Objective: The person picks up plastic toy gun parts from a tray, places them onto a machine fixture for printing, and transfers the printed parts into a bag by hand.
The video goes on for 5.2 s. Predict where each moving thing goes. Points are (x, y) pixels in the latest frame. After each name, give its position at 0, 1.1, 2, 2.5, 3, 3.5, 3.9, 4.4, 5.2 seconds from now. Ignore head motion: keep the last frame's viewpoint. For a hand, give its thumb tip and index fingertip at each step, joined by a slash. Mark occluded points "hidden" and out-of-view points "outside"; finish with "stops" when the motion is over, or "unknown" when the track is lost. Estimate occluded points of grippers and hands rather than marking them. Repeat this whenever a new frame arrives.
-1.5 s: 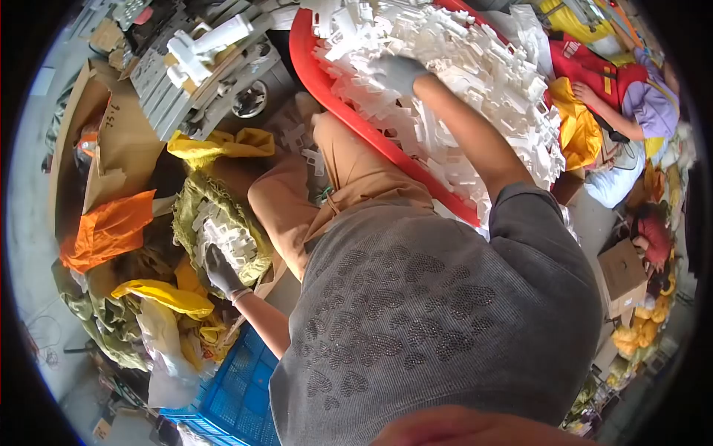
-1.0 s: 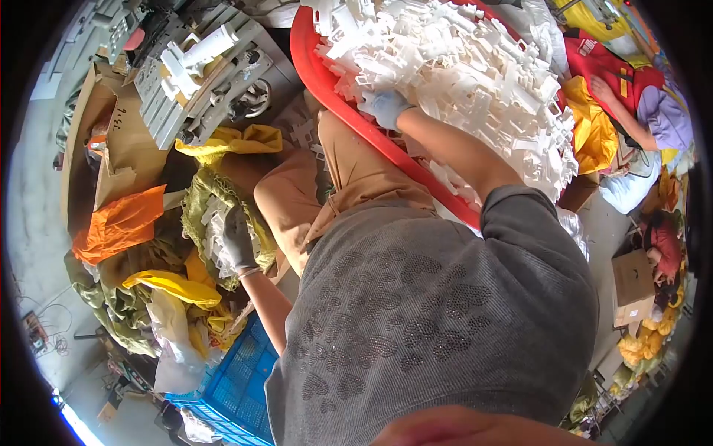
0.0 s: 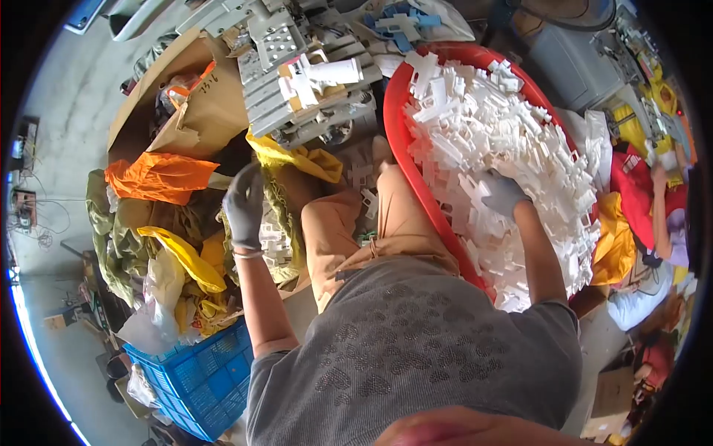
white plastic toy gun part: (475, 192) (309, 75) (319, 76) (319, 76) (319, 76) (250, 109) (255, 231) hidden hidden
white plastic toy gun part: hidden hidden hidden (460, 195) (467, 168) (376, 82) (311, 74) stops
left hand: (257, 175)/(255, 165) (234, 234)/(230, 233) (301, 218)/(300, 212) (281, 192)/(280, 184) (284, 100)/(279, 80) (240, 143)/(229, 131) (231, 247)/(229, 243) (288, 220)/(288, 213) (304, 218)/(303, 210)
right hand: (485, 195)/(479, 173) (338, 81)/(332, 58) (449, 154)/(448, 136) (470, 207)/(469, 190) (478, 173)/(476, 161) (422, 96)/(414, 77) (337, 74)/(323, 63) (443, 155)/(441, 141) (450, 184)/(449, 159)

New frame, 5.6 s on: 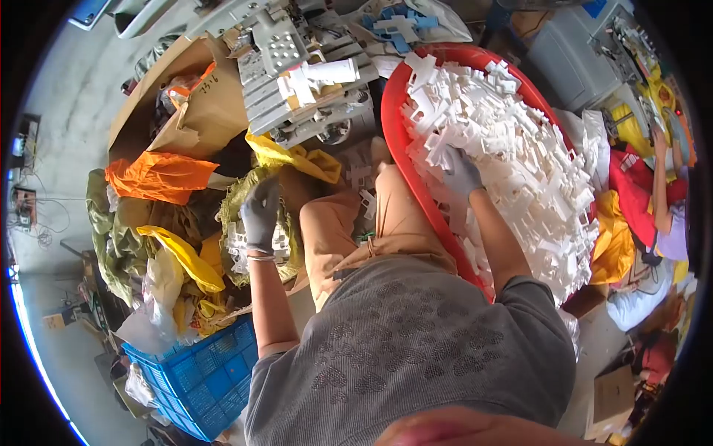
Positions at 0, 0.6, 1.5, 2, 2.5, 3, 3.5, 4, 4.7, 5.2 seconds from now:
white plastic toy gun part: (442, 147) (461, 139) (315, 75) (315, 75) (315, 75) (315, 75) (318, 76) (236, 161) hidden hidden
white plastic toy gun part: hidden hidden hidden (430, 122) (438, 173) (436, 165) (450, 153) (319, 69) (313, 74) (313, 74)
left hand: (273, 187)/(272, 176) (288, 90)/(282, 78) (255, 214)/(256, 207) (288, 214)/(287, 206) (289, 217)/(289, 210) (251, 155)/(249, 143) (290, 92)/(280, 75) (230, 191)/(216, 180) (249, 247)/(241, 241) (288, 257)/(285, 253)
right hand: (448, 170)/(449, 145) (463, 163)/(465, 138) (370, 57)/(360, 34) (426, 134)/(441, 127) (453, 179)/(452, 168) (446, 183)/(444, 171) (457, 174)/(452, 162) (352, 78)/(339, 52) (418, 96)/(410, 82) (430, 133)/(428, 123)

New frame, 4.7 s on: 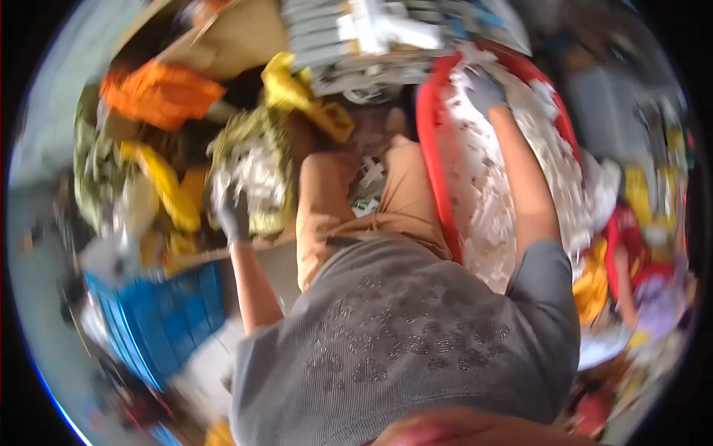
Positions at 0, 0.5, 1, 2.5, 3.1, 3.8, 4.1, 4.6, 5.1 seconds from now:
white plastic toy gun part: (384, 27) (384, 27) (384, 27) (240, 119) hidden hidden hidden hidden hidden
white plastic toy gun part: hidden (461, 137) (471, 181) (390, 23) stops
white plastic toy gun part: hidden hidden hidden hidden hidden (486, 144) (478, 178) (468, 171) (493, 148)
left hand: (242, 190)/(235, 182) (282, 209)/(279, 205) (287, 174)/(285, 166) (226, 148)/(216, 138) (279, 185)/(278, 177) (296, 185)/(293, 177) (296, 175)/(294, 166) (280, 95)/(280, 81) (352, 39)/(347, 13)
right hand: (467, 86)/(463, 70) (467, 126)/(467, 116) (474, 187)/(478, 170) (425, 35)/(420, 18) (460, 125)/(465, 108) (480, 160)/(480, 146) (484, 186)/(488, 173) (479, 188)/(486, 171) (502, 173)/(503, 159)

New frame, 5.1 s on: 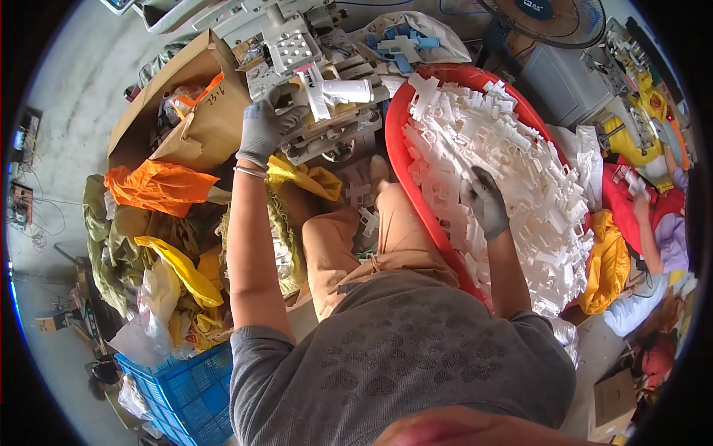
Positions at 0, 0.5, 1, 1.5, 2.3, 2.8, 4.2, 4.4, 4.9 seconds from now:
white plastic toy gun part: (329, 91) (235, 198) hidden hidden hidden hidden hidden hidden hidden
white plastic toy gun part: (459, 163) (332, 86) (329, 94) (329, 94) (329, 94) (329, 94) hidden hidden hidden
white plastic toy gun part: hidden hidden hidden hidden (460, 185) (473, 178) (331, 93) stops
left hand: (304, 113)/(294, 92) (230, 226)/(220, 219) (267, 257)/(262, 252) (296, 247)/(293, 241) (285, 220)/(283, 210) (285, 126)/(277, 110) (267, 253)/(261, 248) (282, 240)/(280, 235) (291, 248)/(288, 241)
right hand: (474, 182)/(471, 170) (362, 94)/(355, 78) (415, 156)/(416, 143) (459, 128)/(468, 124) (467, 198)/(471, 183) (481, 189)/(484, 175) (437, 182)/(436, 177) (486, 172)/(497, 155) (488, 163)/(493, 148)

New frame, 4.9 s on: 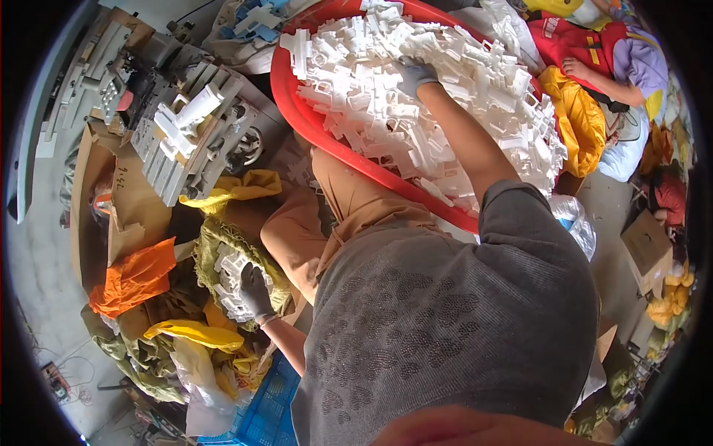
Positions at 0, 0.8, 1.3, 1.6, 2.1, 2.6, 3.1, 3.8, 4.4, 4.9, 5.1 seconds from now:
white plastic toy gun part: (185, 120) (185, 120) (170, 123) (172, 247) (236, 276) hidden hidden hidden hidden hidden hidden
white plastic toy gun part: hidden (369, 114) (336, 75) (189, 108) (185, 122) (185, 122) (185, 122) (185, 122) (167, 216) (237, 272) hidden
white plastic toy gun part: hidden hidden hidden hidden hidden hidden (352, 135) (347, 117) (196, 96) (185, 122) (185, 122)
left hand: (255, 268)/(250, 263) (175, 225)/(166, 215) (164, 158)/(148, 151) (183, 273)/(171, 271) (223, 286)/(218, 280) (243, 259)/(240, 252) (227, 261)/(223, 254) (169, 161)/(150, 150) (173, 248)/(157, 244) (232, 292)/(228, 289) (238, 267)/(235, 262)
right hand: (397, 79)/(396, 61) (383, 118)/(375, 114) (356, 93)/(344, 78) (230, 99)/(205, 80) (225, 87)/(202, 77) (389, 128)/(387, 117) (365, 144)/(362, 132) (364, 129)/(353, 125) (235, 97)/(213, 75) (221, 103)/(200, 83) (314, 109)/(305, 94)

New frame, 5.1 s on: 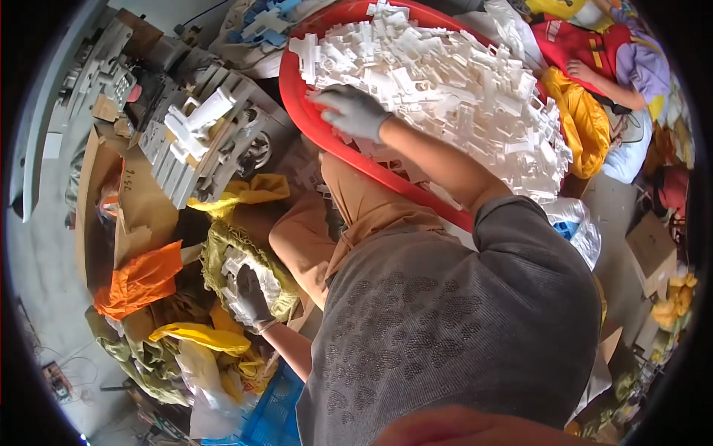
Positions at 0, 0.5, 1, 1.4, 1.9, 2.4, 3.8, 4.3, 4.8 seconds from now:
white plastic toy gun part: (196, 123) (196, 123) (196, 123) (196, 123) (196, 123) (181, 190) (247, 268) hidden hidden
white plastic toy gun part: hidden hidden (375, 120) (377, 119) (364, 96) (215, 102) (197, 124) stops
left hand: (247, 270)/(244, 265) (259, 268)/(254, 262) (255, 263)/(250, 256) (226, 254)/(219, 246) (184, 160)/(165, 146) (183, 229)/(167, 222) (256, 282)/(254, 277) (215, 255)/(209, 246) (174, 181)/(157, 168)
right hand: (325, 113)/(315, 99) (376, 77)/(366, 75) (391, 124)/(387, 108) (400, 124)/(388, 108) (392, 107)/(384, 92) (267, 90)/(244, 77) (375, 106)/(370, 85) (391, 124)/(385, 109) (393, 119)/(386, 107)

